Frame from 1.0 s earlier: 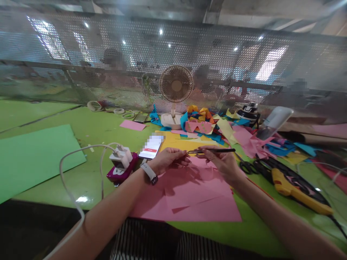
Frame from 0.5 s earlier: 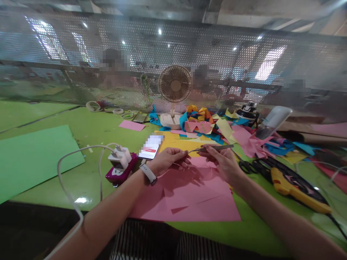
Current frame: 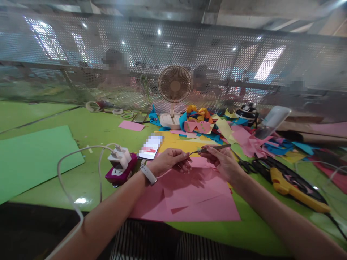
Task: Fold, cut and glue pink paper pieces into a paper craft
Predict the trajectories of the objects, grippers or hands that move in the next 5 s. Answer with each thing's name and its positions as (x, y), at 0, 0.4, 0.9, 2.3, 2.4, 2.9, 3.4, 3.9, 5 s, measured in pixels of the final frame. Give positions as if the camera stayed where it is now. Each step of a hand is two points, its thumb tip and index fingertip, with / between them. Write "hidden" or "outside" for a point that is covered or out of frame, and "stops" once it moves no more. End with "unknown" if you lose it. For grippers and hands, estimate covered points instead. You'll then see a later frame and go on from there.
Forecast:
metal tweezers: (211, 149) (212, 148) (213, 149) (216, 153) (214, 154) (210, 157) stops
left hand: (189, 154)/(190, 163) (191, 160)/(192, 163) (191, 161)/(192, 164) (190, 181)/(186, 174) (190, 181)/(186, 174) stops
right hand: (207, 148)/(205, 147) (208, 147)/(206, 147) (209, 148)/(206, 147) (212, 153)/(209, 151) (210, 154)/(207, 154) (205, 156)/(203, 157) (204, 156)/(202, 158) (204, 156)/(201, 158) (202, 158)/(202, 165)

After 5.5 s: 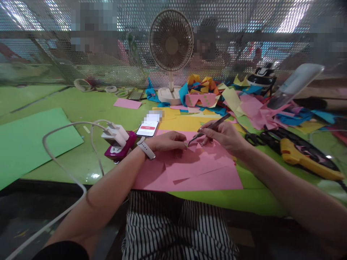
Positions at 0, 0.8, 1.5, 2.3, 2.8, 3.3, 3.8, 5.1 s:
metal tweezers: (210, 127) (216, 120) (214, 127) (214, 130) (218, 127) (224, 123) (226, 118) (223, 142)
yellow hot glue gun: (303, 160) (303, 160) (303, 160) (303, 160) (303, 160) (303, 160) (303, 160) (293, 151)
left hand: (191, 149)/(186, 150) (189, 147)/(183, 149) (189, 147)/(184, 149) (188, 141)/(185, 144) (190, 132)/(182, 142) (179, 119)/(179, 127) (179, 118)/(175, 129) (184, 149)/(184, 145)
right hand: (202, 131)/(200, 136) (210, 120)/(205, 119) (203, 128)/(196, 124) (206, 131)/(199, 133) (209, 127)/(202, 126) (214, 121)/(207, 119) (220, 116)/(212, 117) (293, 152)/(280, 140)

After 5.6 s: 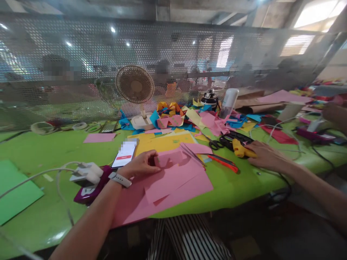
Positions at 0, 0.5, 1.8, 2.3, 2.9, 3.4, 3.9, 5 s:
yellow hot glue gun: (242, 149) (233, 141) (183, 142) (185, 141) (187, 141) (187, 140) (187, 140) (199, 128)
small folded pink paper piece: (163, 162) (163, 160) (172, 152) (175, 151) (176, 152) (175, 151) (176, 152) (171, 147)
left hand: (160, 169)/(159, 163) (160, 170)/(159, 162) (168, 151)/(169, 141) (171, 152)/(169, 145) (172, 154)/(168, 146) (173, 155)/(169, 145) (173, 156)/(170, 146) (166, 151)/(165, 144)
right hand: (249, 157)/(244, 148) (236, 149)/(232, 148) (178, 154)/(180, 149) (178, 152)/(180, 150) (179, 153)/(182, 151) (179, 152)/(182, 151) (179, 151)/(182, 148) (190, 137)/(192, 135)

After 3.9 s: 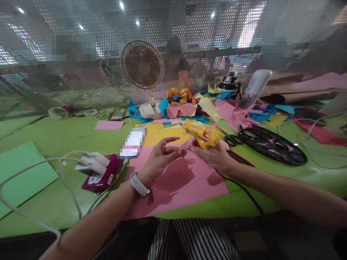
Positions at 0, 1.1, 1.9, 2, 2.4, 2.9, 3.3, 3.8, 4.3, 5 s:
metal tweezers: (206, 155) (206, 155) (206, 155) (206, 155) (206, 155) (206, 155) (206, 155) (206, 155) (206, 155) (201, 147)
yellow hot glue gun: (202, 135) (222, 120) (200, 145) (201, 144) (200, 145) (200, 145) (200, 144) (236, 133) (264, 144) (270, 148)
small folded pink paper piece: (186, 147) (180, 141) (172, 139) (172, 139) (172, 140) (172, 140) (172, 140) (174, 146) (176, 150) (174, 150)
left hand: (183, 152)/(179, 139) (174, 145)/(174, 136) (168, 141)/(166, 130) (169, 141)/(166, 130) (169, 141)/(166, 130) (169, 141)/(166, 129) (169, 141)/(164, 129) (170, 148)/(169, 137) (168, 148)/(171, 149) (166, 151)/(169, 152)
right hand: (190, 146)/(193, 143) (205, 131)/(207, 128) (191, 155)/(193, 153) (191, 155)/(192, 153) (190, 155)/(193, 153) (190, 156)/(193, 154) (191, 156)/(192, 154) (228, 144)/(231, 134) (268, 150)/(266, 141) (213, 148)/(212, 147)

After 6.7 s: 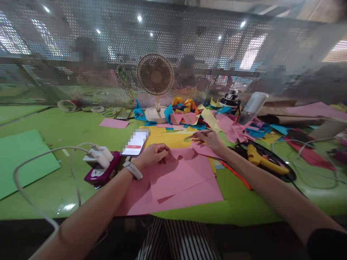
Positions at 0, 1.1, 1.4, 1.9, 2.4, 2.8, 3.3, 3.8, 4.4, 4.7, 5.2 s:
metal tweezers: (196, 136) (197, 143) (195, 146) (195, 148) (191, 163) (192, 164) (197, 143) (197, 143) (199, 142) (192, 159) (192, 161)
left hand: (168, 153)/(171, 154) (170, 151)/(172, 154) (172, 150)/(173, 151) (172, 149)/(174, 144) (170, 149)/(172, 144) (171, 151)/(172, 145) (174, 154)/(176, 146) (175, 155)/(177, 147) (174, 154)/(175, 146) stops
right hand: (196, 133)/(194, 135) (195, 140)/(195, 140) (194, 141)/(196, 142) (193, 145)/(195, 145) (188, 168)/(188, 166) (188, 169)/(186, 167) (198, 139)/(198, 140) (197, 139)/(198, 139) (198, 138)/(199, 140) (190, 161)/(190, 162) (188, 164)/(186, 163)

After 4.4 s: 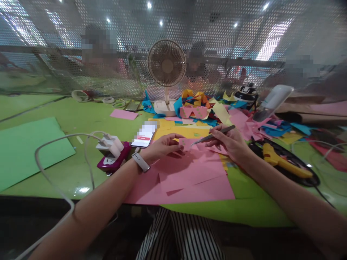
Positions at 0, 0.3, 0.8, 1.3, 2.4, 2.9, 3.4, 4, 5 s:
metal tweezers: (214, 135) (205, 153) (205, 155) (211, 137) stops
left hand: (185, 147)/(185, 139) (183, 147)/(182, 139) (183, 147)/(183, 139) (185, 151)/(185, 141) (185, 153)/(185, 141) (186, 153)/(186, 141) (188, 156)/(189, 145) (188, 157)/(190, 146) (188, 154)/(188, 146)
right hand: (212, 131)/(212, 134) (202, 155)/(201, 156) (200, 158)/(197, 157) (210, 133)/(209, 134) stops

